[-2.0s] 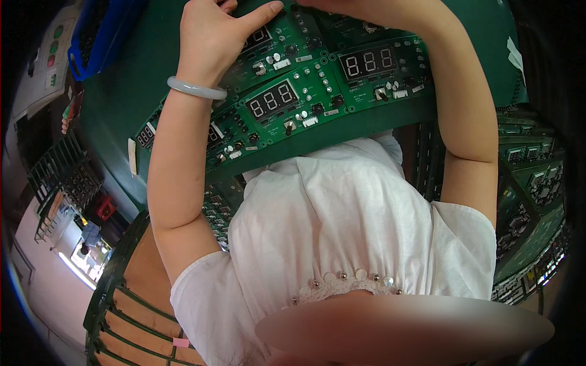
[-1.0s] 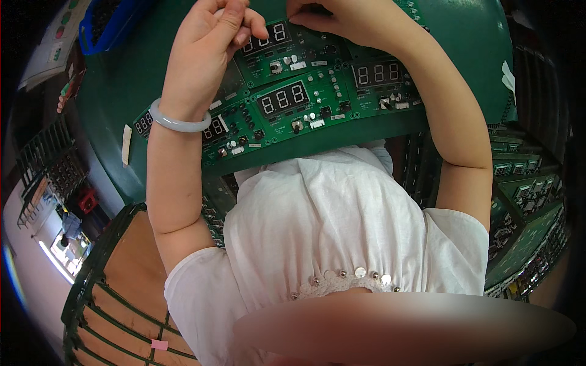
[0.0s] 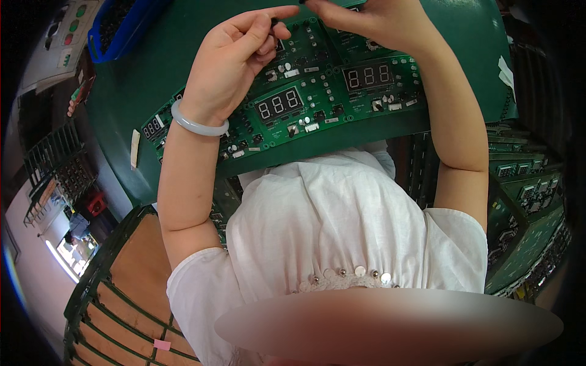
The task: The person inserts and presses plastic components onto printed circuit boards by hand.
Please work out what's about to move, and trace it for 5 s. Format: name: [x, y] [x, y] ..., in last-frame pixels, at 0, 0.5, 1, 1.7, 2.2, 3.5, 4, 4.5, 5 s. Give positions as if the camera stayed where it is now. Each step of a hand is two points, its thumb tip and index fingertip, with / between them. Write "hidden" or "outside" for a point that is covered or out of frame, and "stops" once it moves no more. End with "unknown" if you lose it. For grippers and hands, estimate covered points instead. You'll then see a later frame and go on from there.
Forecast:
small black plastic cap: [275, 21] [282, 32] [287, 42] hidden hidden hidden hidden [286, 45] [286, 45]
left hand: [262, 9]/[295, 12] [263, 39]/[265, 26] [276, 47]/[288, 34] [259, 43]/[278, 27] [260, 32]/[256, 18] [280, 59]/[287, 44] [253, 61]/[293, 43] [247, 66]/[260, 57] [280, 48]/[290, 41]
right hand: [322, 8]/outside [322, 31]/[312, 23] [324, 34]/[315, 31] [318, 30]/[306, 20] [301, 35]/[296, 23] [317, 42]/[313, 38] [316, 39]/[314, 36] [318, 39]/[316, 36] [325, 34]/[320, 31]

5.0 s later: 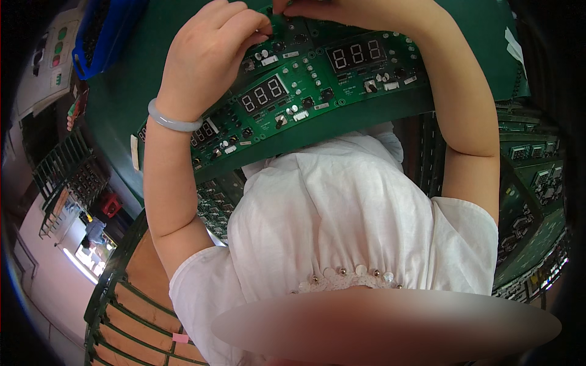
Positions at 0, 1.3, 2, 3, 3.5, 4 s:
left hand: [259, 35]/[268, 26] [237, 27]/[231, 22] [228, 88]/[230, 70] [276, 78]/[279, 66] [279, 77]/[281, 71] [285, 94]/[289, 74]
right hand: [303, 13]/[297, 11] [303, 17]/[297, 7] [292, 22]/[290, 2] [291, 11]/outside unknown

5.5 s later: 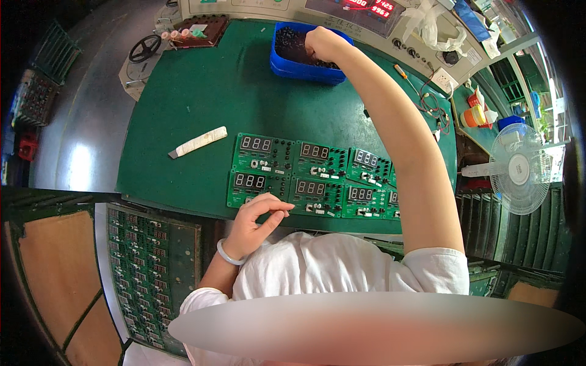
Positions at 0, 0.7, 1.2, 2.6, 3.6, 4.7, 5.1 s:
bunch of small black plastic caps: hidden hidden [342, 132] [385, 198] [387, 194] [372, 182] [376, 188]
left hand: [283, 215]/[290, 209] [279, 208]/[288, 203] [320, 133]/[336, 128] [380, 194]/[383, 192] [383, 192]/[384, 188] [369, 170]/[375, 180] [375, 176]/[380, 186]
right hand: [315, 57]/[309, 52] [320, 53]/[320, 46] [347, 136]/[348, 131] [389, 203]/[396, 197] [387, 201]/[395, 195] [382, 194]/[382, 187] [384, 189]/[391, 183]

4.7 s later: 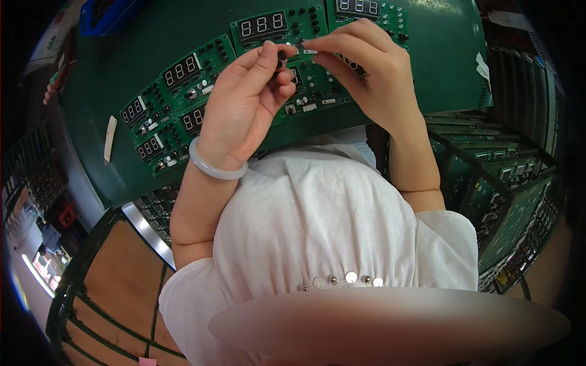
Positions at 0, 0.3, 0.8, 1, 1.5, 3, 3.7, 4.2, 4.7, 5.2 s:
bunch of small black plastic caps: [281, 59] [293, 64] [263, 65] [273, 63] hidden [294, 97] hidden hidden hidden hidden
left hand: [261, 44]/[289, 51] [277, 47]/[303, 55] [246, 42]/[270, 60] [265, 44]/[284, 53] [298, 79]/[296, 72] [274, 77]/[327, 82] [298, 64]/[301, 49] [311, 76]/[323, 56] [308, 73]/[304, 63] [306, 91]/[309, 86]
right hand: [327, 63]/[317, 54] [306, 60]/[302, 48] [323, 65]/[323, 59] [320, 65]/[321, 61] [330, 60]/[333, 60] [316, 95]/[314, 85] [316, 110]/[320, 101] [336, 79]/[334, 66] [329, 73]/[331, 63] [331, 57]/[329, 52]

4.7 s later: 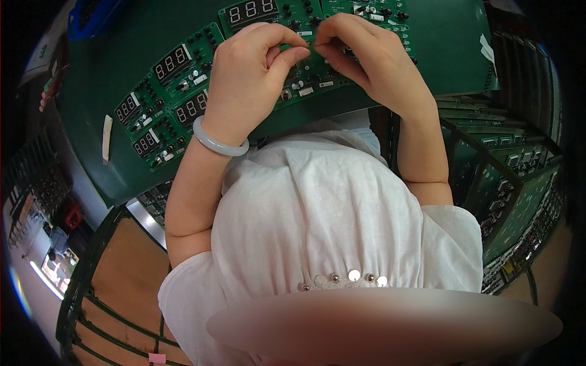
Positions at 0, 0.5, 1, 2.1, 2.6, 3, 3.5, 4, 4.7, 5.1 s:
bunch of small black plastic caps: hidden hidden hidden hidden hidden hidden [299, 69] [305, 70] [312, 61] hidden
left hand: [303, 56]/[298, 46] [303, 75]/[305, 69] [299, 77]/[299, 70] [294, 80]/[306, 70] [292, 88]/[305, 74] [287, 82]/[304, 64] [279, 78]/[312, 45] [293, 79]/[318, 47] [306, 60]/[327, 42] [319, 41]/[326, 23]
right hand: [326, 55]/[327, 44] [327, 39]/[324, 33] [311, 38]/[315, 35] [331, 46]/[330, 35] [330, 48]/[336, 43] [332, 52]/[341, 51] [331, 73]/[322, 58] [322, 80]/[320, 66] [322, 68]/[323, 55] [329, 53]/[327, 39]

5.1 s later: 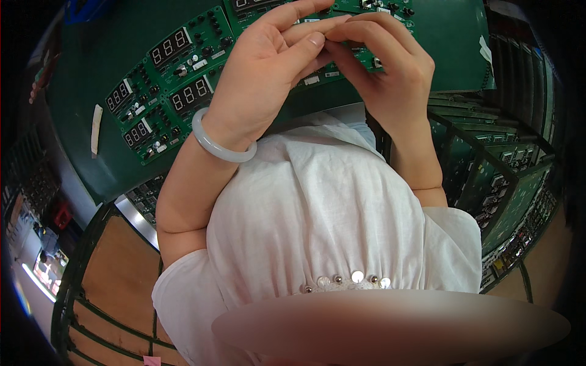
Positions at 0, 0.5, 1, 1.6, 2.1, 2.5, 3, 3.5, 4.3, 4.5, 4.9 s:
left hand: [330, 30]/[335, 13] [262, 40]/[283, 23] [233, 75]/[251, 60] [228, 77]/[246, 63] [225, 82]/[242, 68] [227, 83]/[244, 70] [234, 77]/[245, 62] [271, 49]/[271, 44] [234, 4]/outside [230, 8]/outside [227, 3]/outside
right hand: [337, 43]/[338, 28] [353, 50]/[351, 43] [355, 56]/[342, 44] [352, 49]/[355, 47] [346, 44]/[350, 38] [343, 47]/[349, 47] [332, 57]/[332, 54] [301, 79]/[301, 62] [303, 55]/[305, 41] [284, 42]/[291, 27] [271, 12]/outside

